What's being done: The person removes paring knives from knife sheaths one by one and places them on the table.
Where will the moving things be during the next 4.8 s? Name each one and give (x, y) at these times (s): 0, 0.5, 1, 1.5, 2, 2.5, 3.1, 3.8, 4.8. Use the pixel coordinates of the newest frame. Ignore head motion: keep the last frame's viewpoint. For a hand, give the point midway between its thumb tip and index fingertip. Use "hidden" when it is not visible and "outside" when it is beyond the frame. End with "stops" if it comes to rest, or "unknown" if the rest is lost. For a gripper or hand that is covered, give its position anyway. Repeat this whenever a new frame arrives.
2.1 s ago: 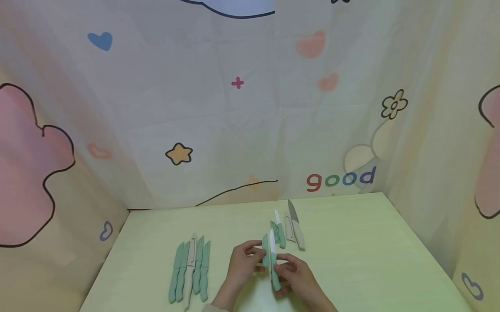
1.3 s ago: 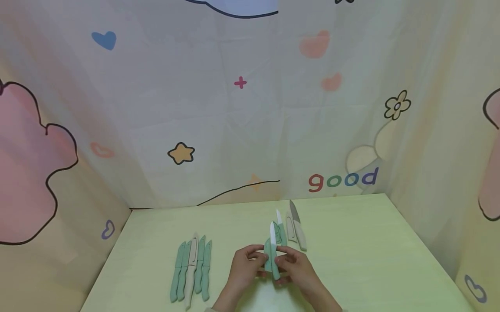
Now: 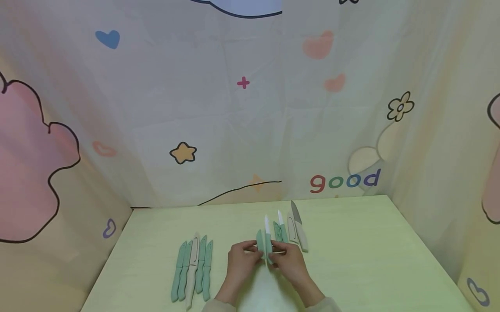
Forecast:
left hand: (261, 241) (259, 238) (259, 237) (261, 237) (260, 235) (259, 236) (252, 239) (231, 252) (214, 263)
right hand: (270, 242) (269, 239) (268, 240) (267, 243) (266, 241) (267, 239) (257, 242) (239, 255) (222, 266)

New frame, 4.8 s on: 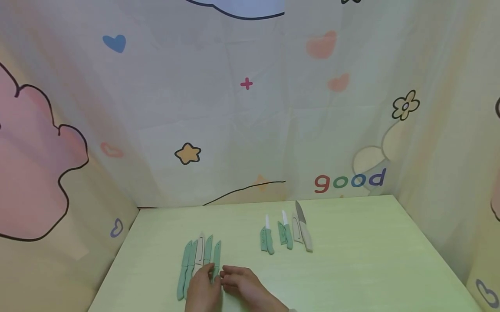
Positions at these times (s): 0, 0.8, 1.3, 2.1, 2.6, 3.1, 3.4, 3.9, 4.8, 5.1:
green paring knife with white blade: (216, 274) (219, 274) (221, 274) (239, 269) (247, 265) (259, 264) (265, 263) (273, 262) (283, 263) (284, 264)
green knife sheath: (217, 255) (221, 255) (223, 253) (238, 244) (246, 240) (257, 239) (264, 238) (271, 237) (282, 238) (283, 239)
left hand: (219, 263) (219, 261) (220, 261) (240, 253) (248, 250) (259, 249) (265, 248) (272, 247) (281, 248) (282, 249)
right hand: (226, 266) (229, 265) (230, 264) (245, 255) (253, 251) (262, 249) (269, 248) (275, 248) (283, 249) (283, 250)

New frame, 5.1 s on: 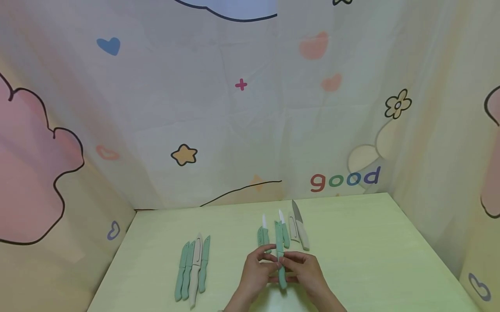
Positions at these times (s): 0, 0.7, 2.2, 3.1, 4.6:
left hand: (278, 248) (278, 248) (277, 231) (276, 232) (274, 228)
right hand: (280, 249) (279, 250) (277, 255) (277, 257) (275, 261)

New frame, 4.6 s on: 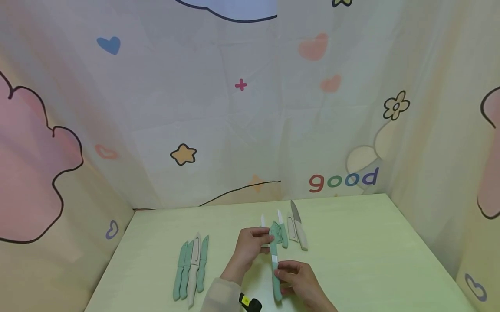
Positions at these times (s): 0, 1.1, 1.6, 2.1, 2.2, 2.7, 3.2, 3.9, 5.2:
green paring knife with white blade: (275, 270) (272, 274) (270, 278) (272, 276) (273, 274) (275, 265) (274, 260) (272, 258) (252, 245)
green knife sheath: (273, 240) (268, 236) (264, 232) (260, 234) (260, 236) (264, 249) (267, 256) (265, 260) (247, 252)
left hand: (273, 228) (269, 225) (265, 222) (261, 223) (261, 225) (264, 237) (267, 244) (266, 249) (248, 241)
right hand: (274, 261) (271, 270) (270, 273) (271, 269) (271, 267) (274, 257) (274, 252) (270, 251) (253, 243)

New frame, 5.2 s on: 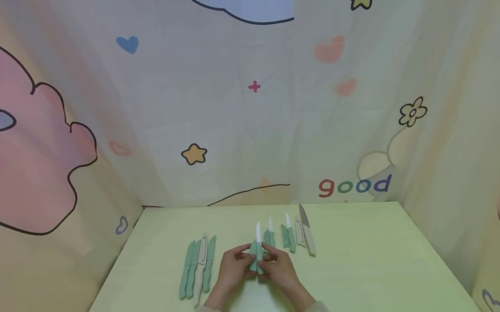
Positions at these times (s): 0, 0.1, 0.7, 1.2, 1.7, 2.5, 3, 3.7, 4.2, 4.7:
green paring knife with white blade: (259, 247) (258, 246) (257, 241) stops
green knife sheath: (254, 255) (252, 253) (251, 245) stops
left hand: (255, 244) (254, 243) (252, 243) (248, 243) (248, 245) (248, 240) (247, 240) (235, 249) (217, 258) (218, 264)
right hand: (260, 246) (260, 245) (256, 247) (256, 246) (253, 247) (256, 245) (257, 243) (245, 251) (230, 263) (219, 266)

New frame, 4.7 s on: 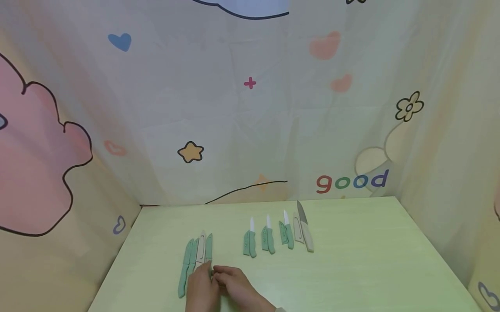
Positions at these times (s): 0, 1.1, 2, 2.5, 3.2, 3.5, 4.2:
green paring knife in green sheath: (209, 257) (219, 263) (223, 261) (230, 258) (239, 257) (243, 257) (256, 257)
left hand: (216, 262) (219, 258) (220, 255) (232, 257) (243, 259) (246, 259) (258, 258)
right hand: (218, 264) (225, 262) (230, 259) (235, 257) (242, 257) (245, 257) (257, 256)

